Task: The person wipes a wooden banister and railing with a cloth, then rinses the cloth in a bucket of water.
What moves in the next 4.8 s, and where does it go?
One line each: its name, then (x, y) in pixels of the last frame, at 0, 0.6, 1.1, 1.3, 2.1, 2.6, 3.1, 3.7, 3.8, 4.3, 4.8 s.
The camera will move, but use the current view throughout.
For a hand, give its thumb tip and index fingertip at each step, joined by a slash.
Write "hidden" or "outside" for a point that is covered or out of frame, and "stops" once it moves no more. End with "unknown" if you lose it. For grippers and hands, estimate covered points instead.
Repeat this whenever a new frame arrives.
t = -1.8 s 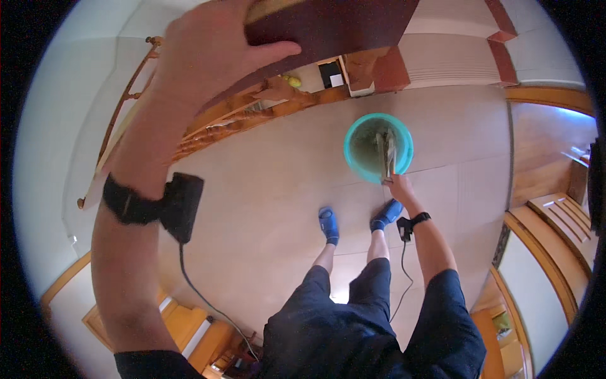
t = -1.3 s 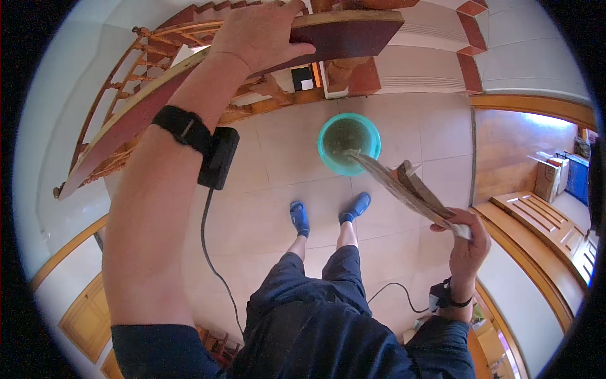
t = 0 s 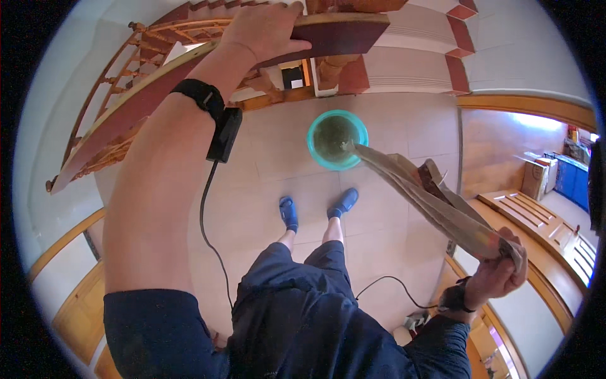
grey-beige cleaning cloth: (431, 197) (339, 140) (335, 153) (356, 153) (411, 156) (345, 136) (337, 152) (390, 199) (416, 228) (493, 249) (379, 164)
left hand: (312, 44)/(296, 3) (277, 47)/(273, 9) (286, 50)/(275, 15) (294, 41)/(281, 6) (299, 47)/(286, 10) (281, 48)/(277, 12) (287, 46)/(278, 12) (309, 42)/(300, 0) (319, 63)/(324, 21) (443, 213)/(447, 156) (383, 149)/(378, 150)
right hand: (499, 250)/(490, 238) (331, 143)/(335, 144) (334, 162)/(336, 165) (356, 165)/(356, 163) (464, 189)/(463, 177) (341, 146)/(344, 144) (331, 161)/(333, 162) (454, 218)/(443, 214) (502, 258)/(488, 244) unknown

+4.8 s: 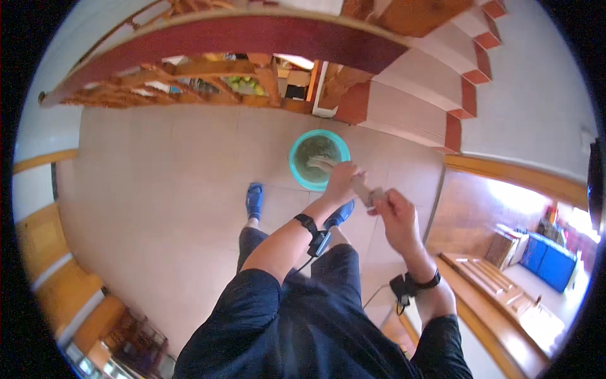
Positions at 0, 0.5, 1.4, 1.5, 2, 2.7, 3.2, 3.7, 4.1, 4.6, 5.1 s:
grey-beige cleaning cloth: (360, 188) (341, 175) (330, 173) (336, 175) (322, 167) (321, 174) (324, 165) (330, 180) (332, 179) (331, 188) (341, 179)
left hand: (366, 177)/(361, 176) (321, 172)/(315, 170) (343, 198)/(342, 189) (346, 206)/(347, 194) (316, 169)/(307, 157) (320, 158)/(326, 164) (326, 175)/(321, 169) (331, 189)/(327, 179) (309, 155)/(321, 157) (341, 161)/(340, 160) (344, 154)/(337, 151)
right hand: (381, 199)/(380, 206) (362, 169)/(362, 173) (347, 160)/(327, 166) (347, 157)/(330, 164) (331, 167)/(338, 161) (322, 161)/(328, 165) (334, 170)/(327, 182) (345, 175)/(331, 178) (354, 172)/(332, 171) (337, 195)/(328, 186) (329, 197)/(342, 178)

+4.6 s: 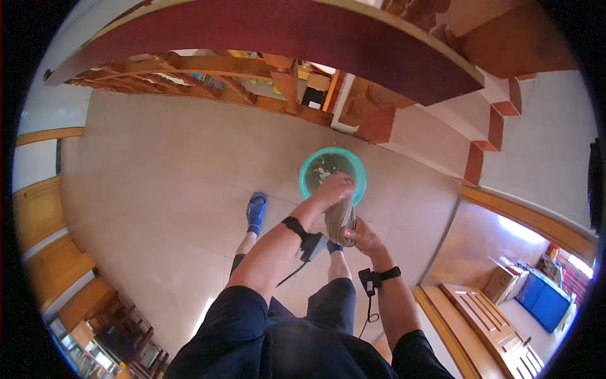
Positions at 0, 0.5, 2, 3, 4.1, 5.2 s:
grey-beige cleaning cloth: (340, 218) (353, 210) (358, 182) (427, 289) (390, 184) (425, 334)
left hand: (355, 189)/(354, 186) (360, 182)/(352, 177) (385, 160)/(378, 155) (473, 306)/(482, 271) (419, 149)/(405, 156) (548, 254)/(486, 280)
right hand: (346, 231)/(336, 215) (336, 229)/(353, 209) (332, 208)/(353, 180) (428, 292)/(378, 260) (363, 228)/(394, 201) (460, 345)/(404, 307)

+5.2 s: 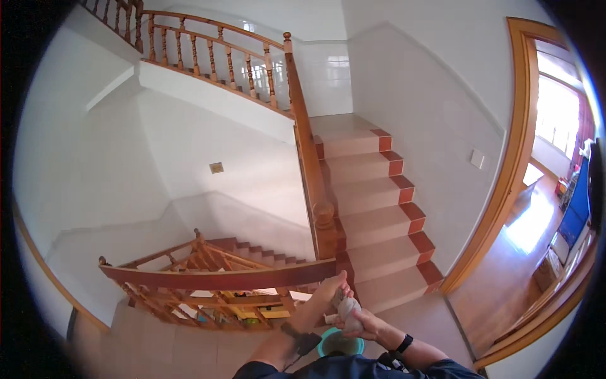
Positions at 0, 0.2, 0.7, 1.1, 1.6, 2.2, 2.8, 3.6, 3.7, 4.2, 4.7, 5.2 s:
grey-beige cleaning cloth: (347, 311) (345, 311) (344, 311) (347, 321) (345, 329) (367, 338) (312, 372) outside outside hidden hidden hidden
left hand: (340, 271)/(340, 287) (351, 281)/(348, 294) (337, 290)/(340, 298) (344, 307)/(344, 308) (339, 314)/(344, 321) (364, 329)/(371, 324) outside/(291, 371) outside outside unknown
right hand: (360, 304)/(337, 310) (341, 314)/(339, 319) (340, 308)/(341, 316) (344, 313)/(351, 316) (350, 338)/(346, 314) (381, 333)/(373, 333) (327, 362)/(323, 359) outside outside outside unknown

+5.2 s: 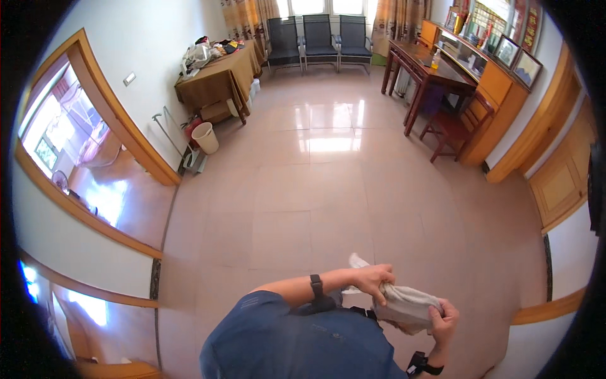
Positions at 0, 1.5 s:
grey-beige cleaning cloth: (405, 305) (500, 199)
left hand: (384, 301)/(392, 283) (500, 182)/(498, 185)
right hand: (433, 307)/(434, 302) (505, 213)/(504, 213)

